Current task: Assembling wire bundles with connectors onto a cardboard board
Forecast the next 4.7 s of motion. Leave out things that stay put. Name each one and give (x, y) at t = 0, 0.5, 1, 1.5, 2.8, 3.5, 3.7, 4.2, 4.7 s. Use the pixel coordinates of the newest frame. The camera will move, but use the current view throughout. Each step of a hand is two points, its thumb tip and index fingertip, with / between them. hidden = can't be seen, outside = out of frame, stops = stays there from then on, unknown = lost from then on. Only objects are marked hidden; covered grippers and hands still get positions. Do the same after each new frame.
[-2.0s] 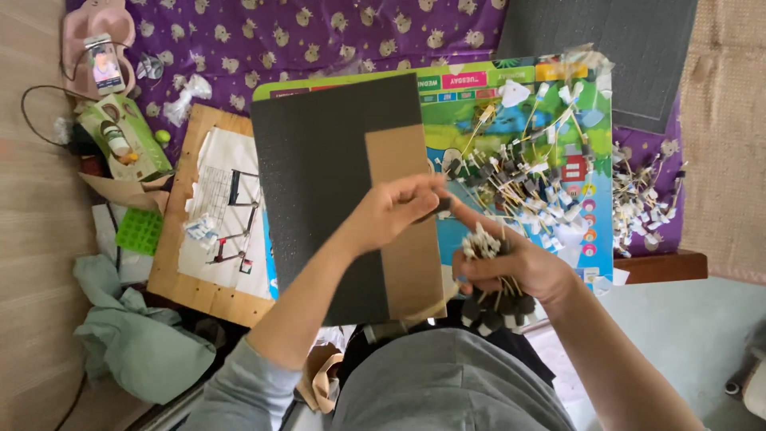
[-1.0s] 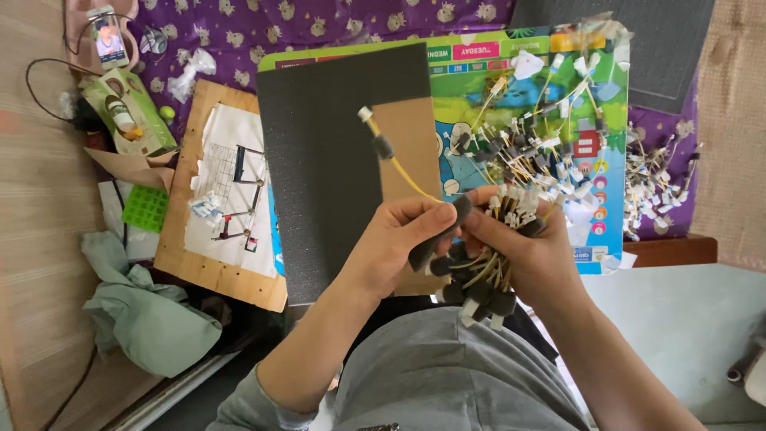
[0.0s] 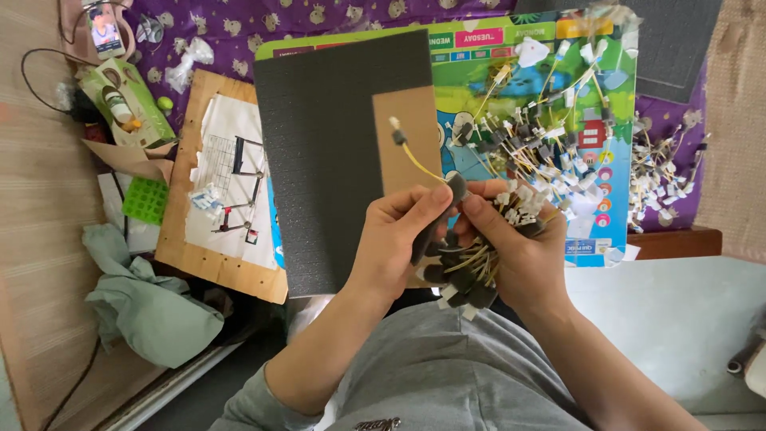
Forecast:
bundle of yellow wires with white connectors and foam: (485, 249) (486, 250) (490, 246) (511, 249) (534, 253) (519, 254) (520, 255) (511, 266) (508, 258)
yellow wire with white connectors: (421, 166) (423, 162) (420, 161) (422, 187) (454, 182) (425, 194) (426, 205) (407, 222) (440, 199)
dark grey foam strip: (436, 218) (437, 222) (438, 218) (454, 212) (490, 219) (469, 205) (470, 209) (457, 221) (424, 248)
left hand: (456, 190)/(453, 222) (453, 196)/(454, 220) (453, 191)/(448, 221) (458, 225)/(456, 211) (477, 255)/(491, 255) (479, 243)/(482, 210) (474, 225)/(482, 203) (463, 234)/(470, 212) (454, 262)/(442, 260)
right hand: (467, 201)/(468, 192) (467, 202)/(470, 194) (460, 210)/(472, 203) (475, 214)/(483, 206) (503, 205)/(509, 208) (483, 226)/(490, 217) (482, 225)/(488, 219) (477, 220)/(485, 216) (497, 200)/(485, 185)

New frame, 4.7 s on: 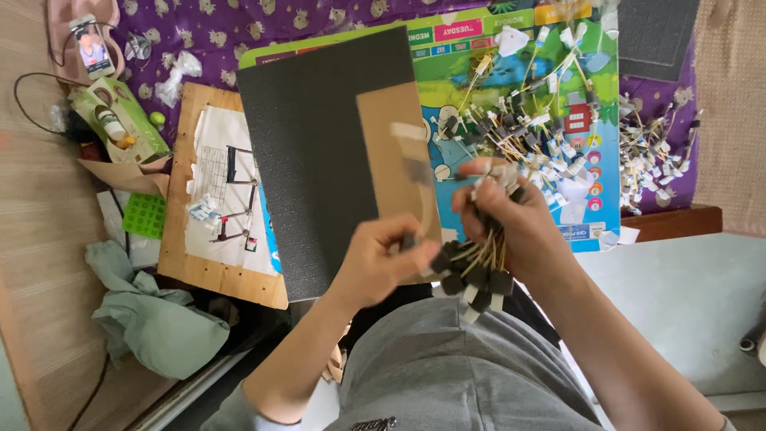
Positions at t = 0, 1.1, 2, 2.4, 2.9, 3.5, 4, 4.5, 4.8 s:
bundle of yellow wires with white connectors and foam: (488, 245) (513, 201) (428, 213) (429, 214) (429, 221) (443, 247) (458, 224) (435, 185) (447, 193)
yellow wire with white connectors: hidden (441, 153) (382, 195) (384, 193) (379, 191) (376, 184) (381, 192) (392, 201) (397, 205)
dark grey foam strip: hidden hidden hidden (377, 77) (344, 101) (355, 171) (364, 228) (353, 225) (365, 216)
left hand: (437, 253)/(425, 252) (401, 154)/(402, 167) (417, 86)/(405, 68) (360, 47)/(373, 19) (336, 104)/(337, 95) (374, 184)/(381, 164) (376, 212)/(382, 218) (360, 210)/(364, 220) (369, 204)/(373, 218)
right hand: (473, 188)/(462, 174) (499, 148)/(501, 121) (403, 180)/(406, 177) (407, 181)/(409, 178) (399, 179)/(403, 172) (411, 196)/(407, 192) (415, 189)/(427, 195) (417, 190)/(422, 185) (420, 202)/(421, 195)

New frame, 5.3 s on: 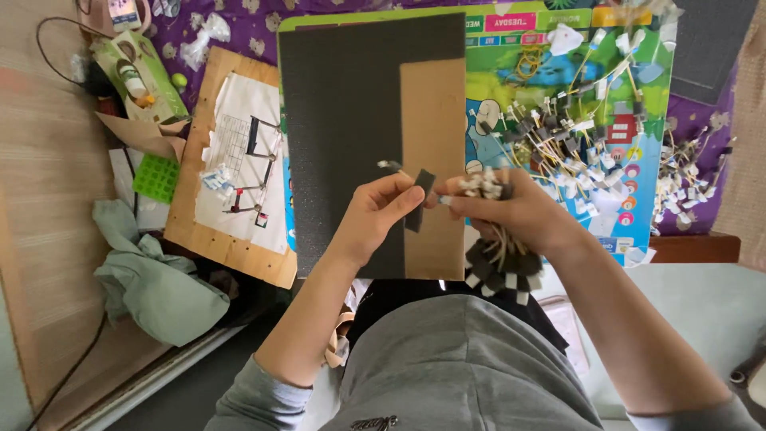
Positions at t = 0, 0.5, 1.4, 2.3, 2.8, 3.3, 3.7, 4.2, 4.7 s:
bundle of yellow wires with white connectors and foam: (497, 237) (510, 237) (510, 245) (541, 275) (542, 280) (538, 253) (529, 251) (523, 261) (525, 270)
yellow wire with white connectors: (409, 178) (418, 158) (399, 194) (420, 259) (432, 253) (448, 178) (435, 158) (412, 193) (393, 208)
dark grey foam strip: (419, 199) (448, 199) (445, 231) (468, 265) (460, 223) (485, 210) (484, 180) (471, 200) (452, 219)
left hand: (428, 187)/(430, 204) (462, 194)/(457, 211) (464, 201)/(475, 187) (452, 211)/(462, 243) (461, 179)/(448, 182) (491, 252)/(479, 243) (487, 224)/(471, 208) (478, 226)/(482, 202) (469, 232)/(462, 209)
right hand: (449, 205)/(444, 191) (472, 196)/(477, 185) (469, 215)/(476, 201) (491, 261)/(492, 245) (482, 253)/(489, 246) (505, 200)/(514, 203) (497, 209)/(506, 201) (483, 213)/(489, 211) (489, 209)/(482, 203)

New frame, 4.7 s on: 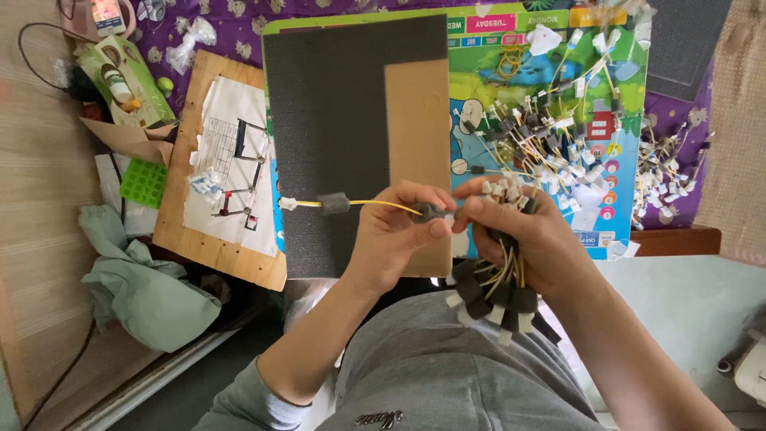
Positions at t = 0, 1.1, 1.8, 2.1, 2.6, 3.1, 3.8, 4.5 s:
bundle of yellow wires with white connectors and foam: (503, 261) (511, 249) (504, 266) (505, 266) (501, 256) (487, 239) (484, 248) (515, 237)
yellow wire with white connectors: (373, 204) (422, 230) (456, 225) (426, 238) (418, 193) hidden hidden hidden
dark grey foam strip: (432, 213) (444, 220) (446, 232) (446, 237) (455, 205) hidden hidden hidden
left hand: (449, 225)/(441, 204) (444, 197)/(449, 203) (458, 235)/(469, 212) (426, 235)/(443, 217) (429, 189)/(425, 194) (489, 229)/(444, 254) (473, 240)/(459, 246) (505, 256)/(500, 246)
right hand: (466, 203)/(461, 197) (463, 241)/(472, 224) (466, 218)/(467, 223) (466, 215)/(471, 226) (475, 199)/(470, 207) (472, 190)/(473, 161) (486, 188)/(483, 203) (504, 201)/(506, 197)

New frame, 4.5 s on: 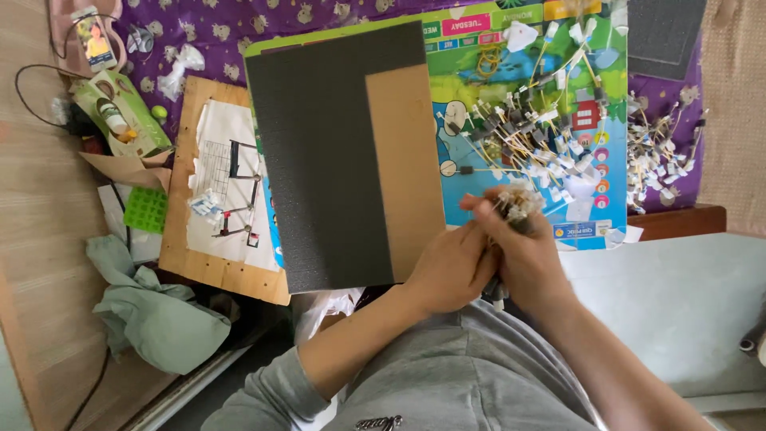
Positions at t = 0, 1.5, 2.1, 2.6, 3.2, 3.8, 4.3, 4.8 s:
bundle of yellow wires with white connectors and foam: (503, 237) (589, 222) (436, 152) (428, 157) (467, 190) (477, 209) (464, 230) (493, 225)
yellow wire with white connectors: hidden (478, 188) (399, 124) (384, 129) (405, 164) (402, 169) (376, 166) (407, 145)
dark grey foam strip: hidden hidden hidden (351, 34) (416, 116) (350, 194) (395, 185) (405, 170)
left hand: (496, 256)/(491, 247) (457, 188)/(459, 180) (424, 71)/(413, 60) outside (425, 135)/(421, 71) (363, 197)/(361, 190) (406, 199)/(407, 197) (415, 187)/(417, 182)
right hand: (486, 203)/(489, 198) (563, 193)/(557, 188) (409, 144)/(404, 138) (399, 143)/(401, 149) (422, 178)/(395, 165) (445, 188)/(445, 179) (432, 206)/(428, 187) (455, 199)/(453, 185)

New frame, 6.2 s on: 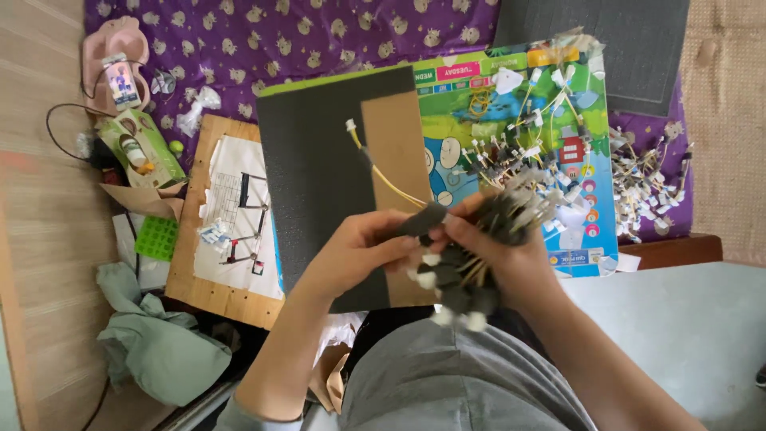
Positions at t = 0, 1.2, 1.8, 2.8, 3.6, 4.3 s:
bundle of yellow wires with white connectors and foam: (481, 254) (496, 251) (505, 253) (494, 254) (521, 283) (476, 260)
yellow wire with white connectors: (385, 181) (403, 194) (393, 181) (371, 224) hidden hidden
dark grey foam strip: (419, 223) (438, 228) (444, 217) (431, 231) hidden hidden
left hand: (416, 240)/(423, 230) (442, 266)/(445, 260) (438, 229)/(439, 221) (439, 241)/(437, 214) (482, 272)/(475, 293) (416, 222)/(410, 219)
right hand: (440, 229)/(452, 219) (447, 233)/(453, 227) (454, 232)/(461, 220) (446, 221)/(446, 228) (489, 265)/(464, 237) (451, 232)/(451, 234)

